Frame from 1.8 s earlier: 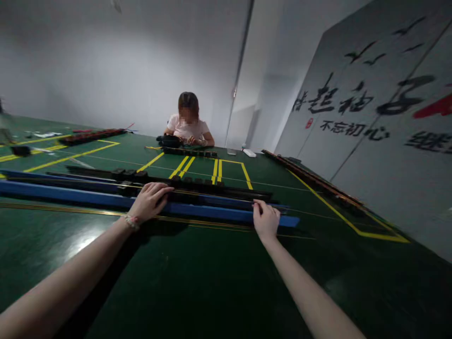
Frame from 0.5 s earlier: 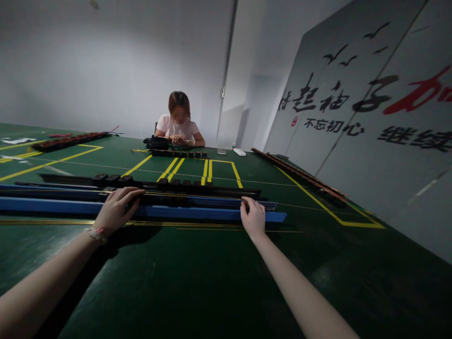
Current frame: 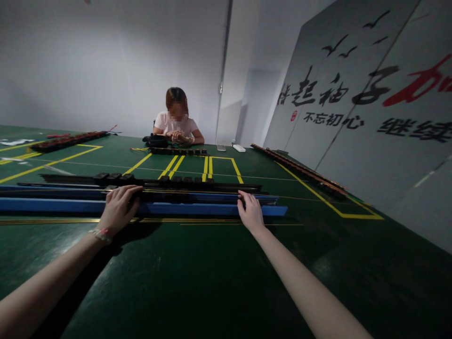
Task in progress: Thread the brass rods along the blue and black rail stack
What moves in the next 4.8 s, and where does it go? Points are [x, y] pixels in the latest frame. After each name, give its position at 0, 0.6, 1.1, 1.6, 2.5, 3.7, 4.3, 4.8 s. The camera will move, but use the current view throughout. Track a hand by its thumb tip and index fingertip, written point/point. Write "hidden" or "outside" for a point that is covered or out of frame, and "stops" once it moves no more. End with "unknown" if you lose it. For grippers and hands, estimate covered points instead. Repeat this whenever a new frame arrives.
thin brass rod: [180, 192] [171, 192] [169, 191] [167, 192] [161, 192] [159, 191] stops
left hand: [139, 199]/[143, 188] [126, 196]/[131, 189] [127, 196]/[132, 189] [129, 197]/[133, 189] [102, 191]/[104, 189] [107, 195]/[115, 187] stops
right hand: [240, 199]/[237, 192] [247, 197]/[244, 193] [244, 198]/[242, 193] [239, 200]/[236, 192] [248, 197]/[244, 194] [252, 196]/[248, 194] [240, 199]/[236, 193] [255, 195]/[250, 195]

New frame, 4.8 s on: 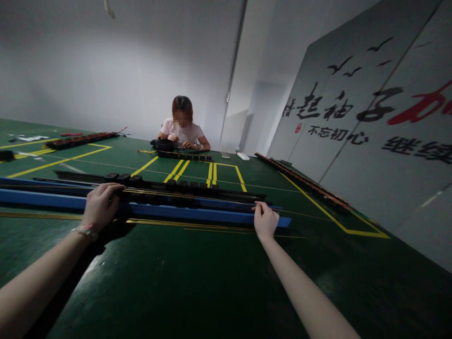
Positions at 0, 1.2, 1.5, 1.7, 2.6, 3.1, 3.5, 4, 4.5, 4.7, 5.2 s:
thin brass rod: [162, 194] [158, 193] [157, 194] [155, 193] [154, 193] [152, 192] [151, 193] [149, 193] stops
right hand: [258, 204]/[253, 203] [260, 204]/[265, 197] [254, 204]/[255, 199] [249, 206]/[249, 198] [257, 205]/[265, 196] [256, 205]/[258, 198] [248, 206]/[249, 196] [243, 207]/[241, 197] [259, 206]/[264, 197] [258, 205]/[262, 197] [253, 205]/[253, 200]

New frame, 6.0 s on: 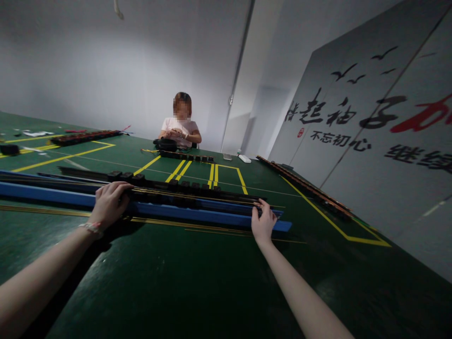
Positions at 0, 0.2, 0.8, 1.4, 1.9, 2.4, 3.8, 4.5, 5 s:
left hand: [128, 194]/[132, 188] [128, 194]/[132, 188] [128, 194]/[133, 187] [150, 209]/[163, 195] [154, 211]/[168, 195] [157, 212]/[170, 196] [155, 204]/[159, 191] [158, 210]/[165, 192] [155, 205]/[157, 189]
right hand: [255, 207]/[258, 200] [264, 208]/[271, 201] [257, 207]/[256, 201] [238, 214]/[235, 200] [250, 208]/[249, 203] [245, 209]/[242, 203] [233, 216]/[232, 203] [233, 216]/[231, 206] [233, 216]/[231, 208]

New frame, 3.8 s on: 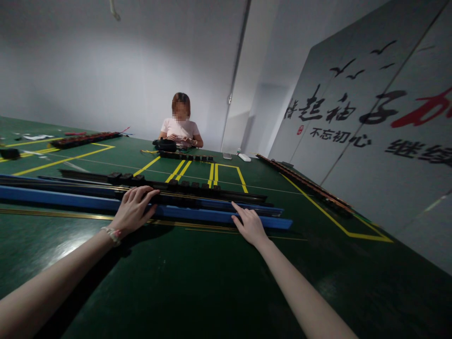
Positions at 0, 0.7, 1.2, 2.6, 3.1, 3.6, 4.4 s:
left hand: [155, 205]/[159, 191] [158, 210]/[165, 192] [155, 205]/[156, 190] [155, 205]/[159, 191] [155, 206]/[160, 191] [156, 207]/[162, 192] [159, 213]/[163, 191]
right hand: [233, 215]/[232, 202] [233, 215]/[231, 204] [233, 215]/[231, 207] [227, 224]/[220, 216] [220, 229]/[219, 229] stops

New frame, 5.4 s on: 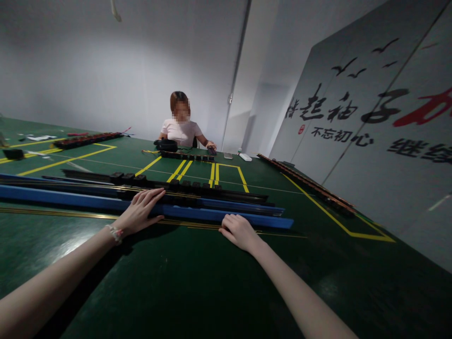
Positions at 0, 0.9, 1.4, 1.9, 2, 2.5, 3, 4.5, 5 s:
thin brass rod: [198, 227] [199, 231] [195, 227] [195, 216] [196, 214] [201, 201] [202, 199] [197, 197] [197, 197]
left hand: [162, 214]/[166, 192] [184, 232]/[188, 229] [183, 225]/[181, 227] [176, 213]/[177, 214] [176, 214]/[178, 215] [187, 205]/[194, 202] [195, 202]/[199, 187] [195, 203]/[198, 193] [195, 203]/[197, 193]
right hand: [221, 230]/[224, 231] [216, 236]/[216, 236] [213, 232]/[212, 232] [223, 221]/[218, 217] [224, 220]/[219, 216] [234, 211]/[234, 198] [236, 209]/[240, 195] [234, 210]/[235, 197] [234, 210]/[235, 198]

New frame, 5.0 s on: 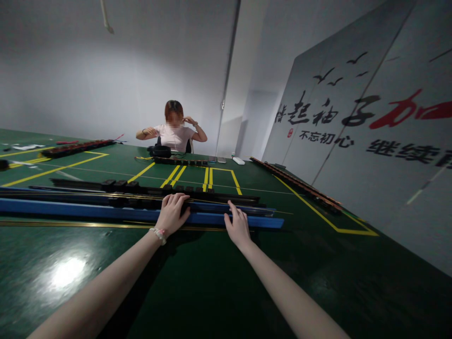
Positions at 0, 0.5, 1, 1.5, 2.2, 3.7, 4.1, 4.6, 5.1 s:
thin brass rod: [190, 201] [190, 201] [186, 201] [182, 199] [176, 200] [171, 199] [167, 199] [166, 199] [163, 199]
left hand: [188, 207]/[190, 197] [187, 206]/[189, 197] [181, 204]/[186, 198] [175, 203]/[179, 198] [156, 203]/[162, 196] [137, 200]/[140, 194] [137, 200]/[141, 193] [125, 198]/[128, 192] [118, 195]/[120, 190]
right hand: [226, 212]/[228, 200] [226, 213]/[227, 199] [224, 213]/[226, 200] [236, 208]/[237, 199] [239, 207]/[240, 198] [238, 209]/[237, 202] stops

